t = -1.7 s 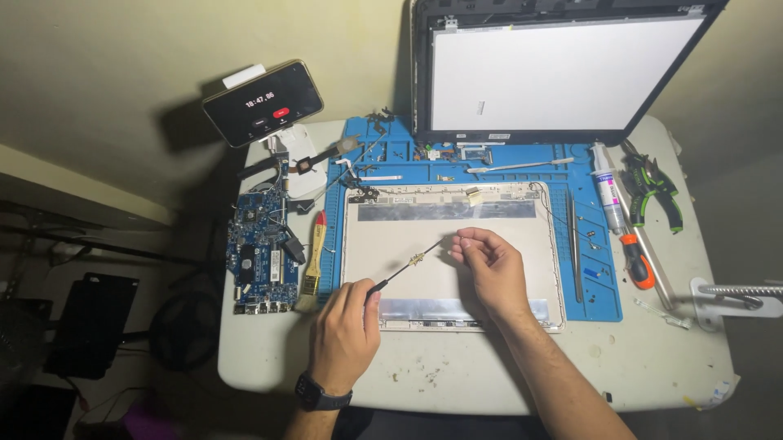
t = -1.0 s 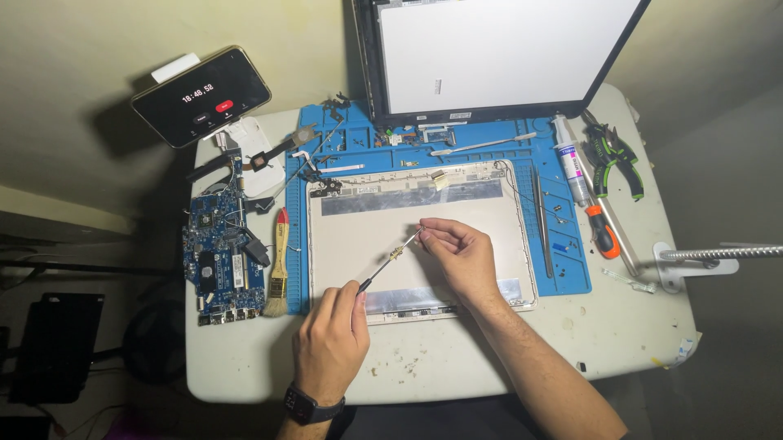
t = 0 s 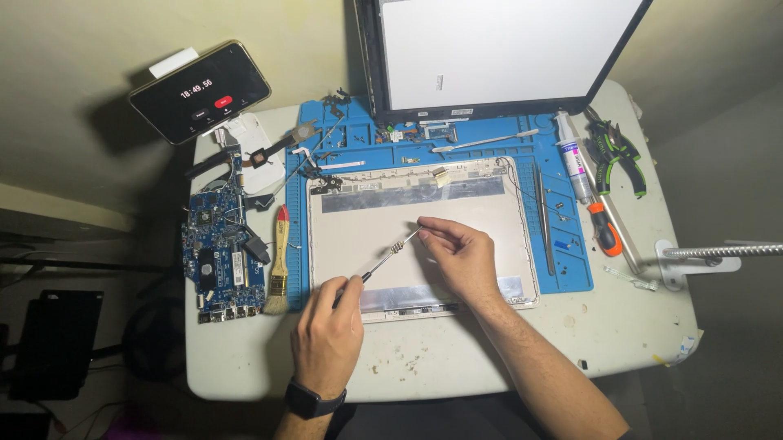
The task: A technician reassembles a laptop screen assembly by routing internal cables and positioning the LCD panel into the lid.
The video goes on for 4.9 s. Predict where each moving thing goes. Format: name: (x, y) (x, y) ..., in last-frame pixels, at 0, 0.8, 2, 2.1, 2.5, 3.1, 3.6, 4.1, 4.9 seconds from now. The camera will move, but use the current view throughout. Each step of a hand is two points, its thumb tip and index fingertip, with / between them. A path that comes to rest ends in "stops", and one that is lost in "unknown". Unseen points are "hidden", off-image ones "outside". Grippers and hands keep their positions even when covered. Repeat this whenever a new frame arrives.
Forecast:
black-handled precision screwdriver: (371, 273) (259, 194) (305, 160) (315, 166) (323, 169) stops
left hand: (343, 293)/(358, 282) (241, 194)/(250, 190) (292, 142)/(285, 153) (298, 139)/(288, 153) (321, 134)/(311, 148) (313, 135)/(305, 144) (313, 140)/(301, 152) (317, 145)/(308, 155) (312, 141)/(298, 155)
right hand: (421, 236)/(421, 221) (395, 261)/(396, 244) stops

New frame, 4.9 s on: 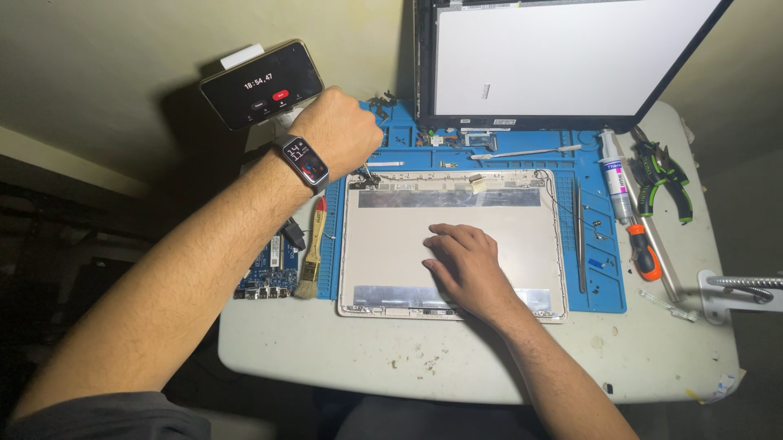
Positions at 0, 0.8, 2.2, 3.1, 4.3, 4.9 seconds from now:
black-handled precision screwdriver: (365, 166) (365, 168) (355, 150) (358, 154) (359, 157) (353, 155)

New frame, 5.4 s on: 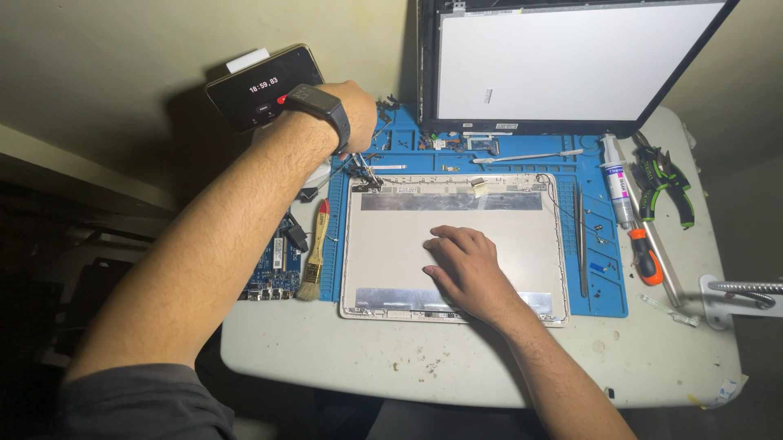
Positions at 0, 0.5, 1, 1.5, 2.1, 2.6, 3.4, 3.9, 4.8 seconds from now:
black-handled precision screwdriver: (358, 156) (364, 160) (364, 158) (351, 153) (351, 153) (361, 156) (339, 157) (331, 163) (344, 166)
left hand: (356, 133)/(343, 148) (356, 136)/(357, 140) (373, 153)/(351, 141) (356, 142)/(329, 143) (359, 139)/(327, 150) (369, 149)/(348, 139) (347, 148)/(314, 143) (337, 151)/(320, 145) (341, 159)/(333, 143)

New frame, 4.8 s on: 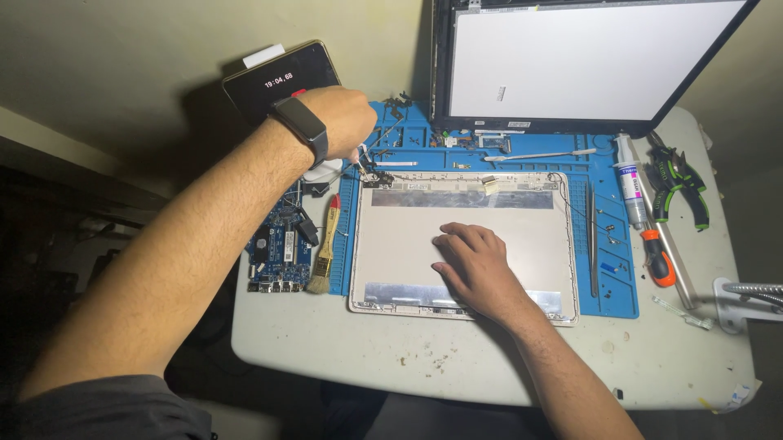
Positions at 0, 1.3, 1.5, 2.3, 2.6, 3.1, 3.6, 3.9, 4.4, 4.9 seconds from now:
black-handled precision screwdriver: (356, 160) (440, 335) (433, 335) (427, 345) stops
long metal laptop hinge bracket: hidden (364, 150) (364, 150) (364, 150) (364, 153) (367, 130) (460, 241) (512, 270) (543, 328) (538, 297)
left hand: (352, 154)/(344, 139) (430, 344)/(429, 335) (427, 343)/(427, 337) (349, 181)/(342, 170) (347, 175)/(345, 170) (335, 163)/(339, 170) (429, 289)/(434, 285) (487, 337)/(480, 331) (535, 246)/(547, 239) (534, 214)/(534, 208)
right hand: (436, 265)/(436, 244) (541, 245)/(546, 235) (494, 277)/(495, 268) (491, 278)/(497, 268) (485, 280)/(491, 270) (484, 281)/(490, 270) (483, 288)/(476, 258) (495, 298)/(488, 299) (519, 347)/(525, 348) (563, 343)/(532, 326)

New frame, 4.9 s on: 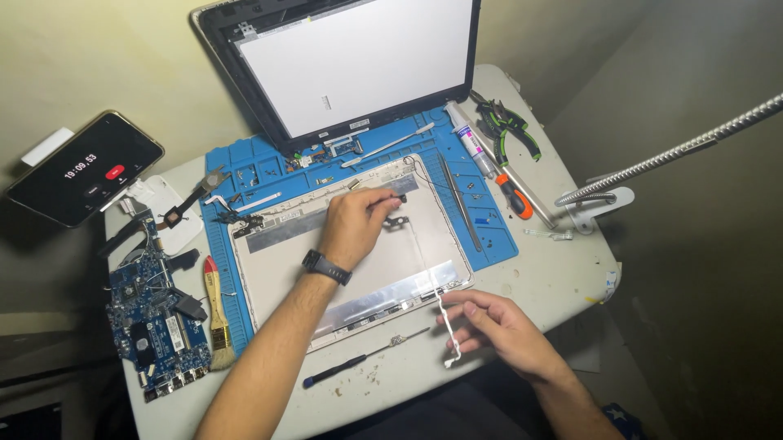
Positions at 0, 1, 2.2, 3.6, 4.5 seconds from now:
long metal laptop hinge bracket: (428, 274) (441, 217) stops
left hand: (397, 201)/(397, 195) (400, 153)/(403, 146) (404, 151)/(407, 152) (405, 155)/(407, 147) (418, 173)/(412, 145)
right hand: (463, 306)/(438, 300) (461, 288)/(464, 266) (466, 295)/(469, 277) (473, 281)/(474, 271) (466, 289)/(465, 279)

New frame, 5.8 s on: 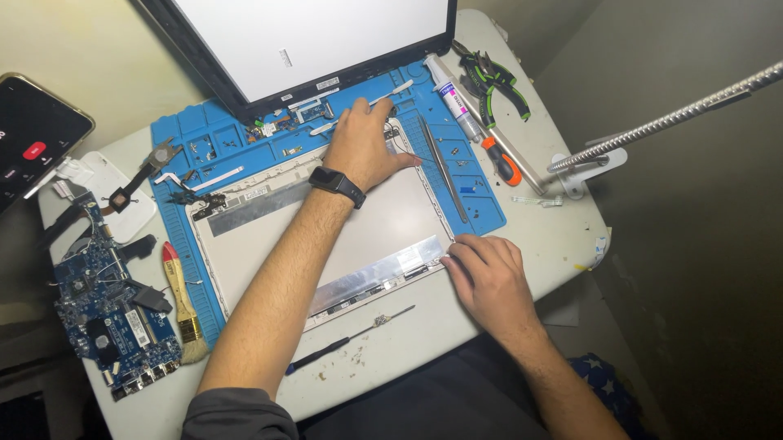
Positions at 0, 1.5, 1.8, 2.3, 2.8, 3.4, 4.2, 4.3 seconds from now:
left hand: (413, 161)/(388, 106) (412, 163)/(387, 108) (413, 162)/(387, 108) (412, 162)/(386, 109) (413, 162)/(386, 111) (413, 161)/(386, 111) (435, 192)/(386, 104) (437, 193)/(389, 105)
right hand: (447, 261)/(449, 251) (451, 254)/(456, 231) (450, 252)/(455, 227) (448, 255)/(453, 227) (432, 207)/(436, 190) (432, 198)/(433, 189) (447, 254)/(451, 234) (448, 253)/(453, 233)

